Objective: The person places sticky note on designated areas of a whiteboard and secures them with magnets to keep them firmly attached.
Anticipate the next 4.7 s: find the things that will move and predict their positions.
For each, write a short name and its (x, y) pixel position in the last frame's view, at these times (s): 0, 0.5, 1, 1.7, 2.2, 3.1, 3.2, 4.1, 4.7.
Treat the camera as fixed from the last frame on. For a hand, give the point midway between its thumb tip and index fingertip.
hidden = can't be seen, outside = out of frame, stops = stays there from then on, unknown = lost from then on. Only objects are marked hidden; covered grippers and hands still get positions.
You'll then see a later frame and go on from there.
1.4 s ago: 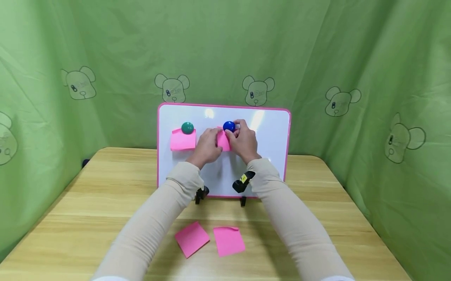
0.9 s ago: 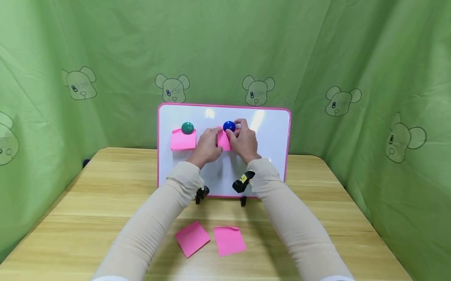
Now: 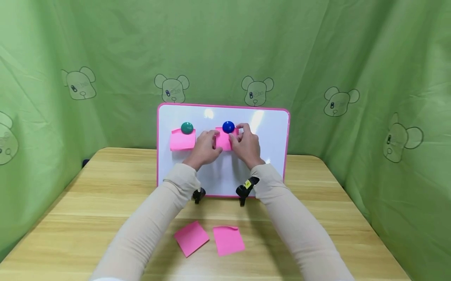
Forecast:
left hand: (232, 141) (229, 144) (225, 162) (217, 199) (220, 199) (213, 221) (212, 221) (203, 223) (205, 223)
right hand: (244, 131) (250, 138) (260, 150) (272, 180) (280, 189) (287, 209) (287, 210) (287, 222) (287, 223)

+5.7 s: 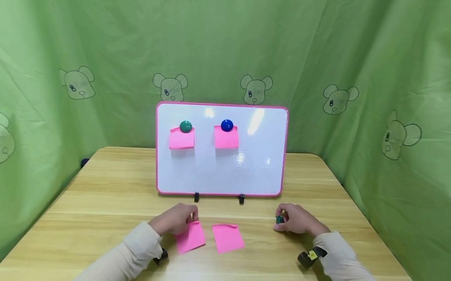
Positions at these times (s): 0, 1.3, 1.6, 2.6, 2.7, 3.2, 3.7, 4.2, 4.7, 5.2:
pink sticky note: (190, 237) (196, 208) (197, 201) (204, 186) (205, 187) (212, 184) (214, 181) (222, 180) (225, 178) (235, 177)
round green magnet: (280, 220) (286, 215) (288, 213) (286, 207) (286, 206) (284, 201) (282, 193) (281, 190) (279, 186) (278, 182)
left hand: (199, 221) (203, 203) (204, 199) (211, 186) (211, 185) (216, 184) (221, 180) (228, 177) (232, 178) (240, 177)
right hand: (286, 222) (291, 218) (294, 215) (293, 207) (293, 206) (291, 200) (289, 193) (289, 190) (287, 186) (287, 182)

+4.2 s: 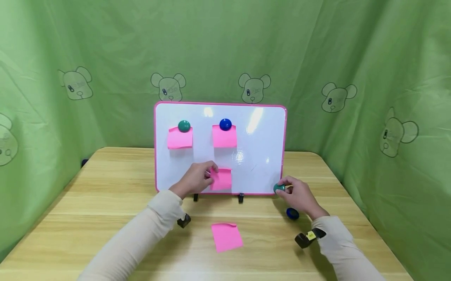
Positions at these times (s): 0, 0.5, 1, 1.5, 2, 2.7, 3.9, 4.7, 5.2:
pink sticky note: (221, 179) (224, 177) (233, 176) (240, 172) (246, 166) (255, 160) (259, 148) (261, 139) (259, 136)
round green magnet: (280, 188) (278, 185) (276, 180) (276, 177) (275, 170) (273, 161) (269, 147) (267, 135) (265, 128)
left hand: (227, 176) (231, 177) (239, 176) (246, 171) (252, 166) (260, 159) (266, 149) (265, 138) (265, 138)
right hand: (288, 188) (286, 185) (285, 181) (286, 176) (285, 170) (284, 159) (280, 145) (279, 135) (278, 129)

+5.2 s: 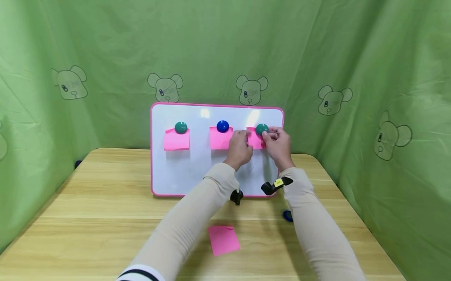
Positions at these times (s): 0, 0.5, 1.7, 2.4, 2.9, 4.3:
left hand: (262, 139) (263, 139) (264, 140) (263, 141) (256, 150) (232, 228)
right hand: (275, 131) (274, 130) (276, 131) (277, 131) (285, 142) (292, 199)

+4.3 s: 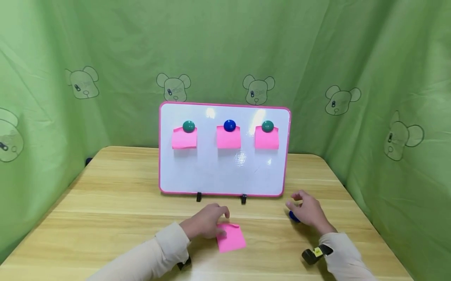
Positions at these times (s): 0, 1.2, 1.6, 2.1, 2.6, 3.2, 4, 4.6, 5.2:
pink sticky note: (230, 238) (231, 236) (225, 224) (210, 201) (196, 188) (184, 180) stops
round blue magnet: (295, 216) (295, 209) (294, 200) (288, 187) (275, 174) (255, 168) (233, 165) (205, 166) (189, 165)
left hand: (238, 226) (230, 227) (225, 215) (214, 195) (202, 182) (193, 175) (192, 173) stops
right hand: (299, 199) (299, 206) (297, 197) (295, 181) (284, 168) (264, 164) (243, 162) (215, 165) (201, 165)

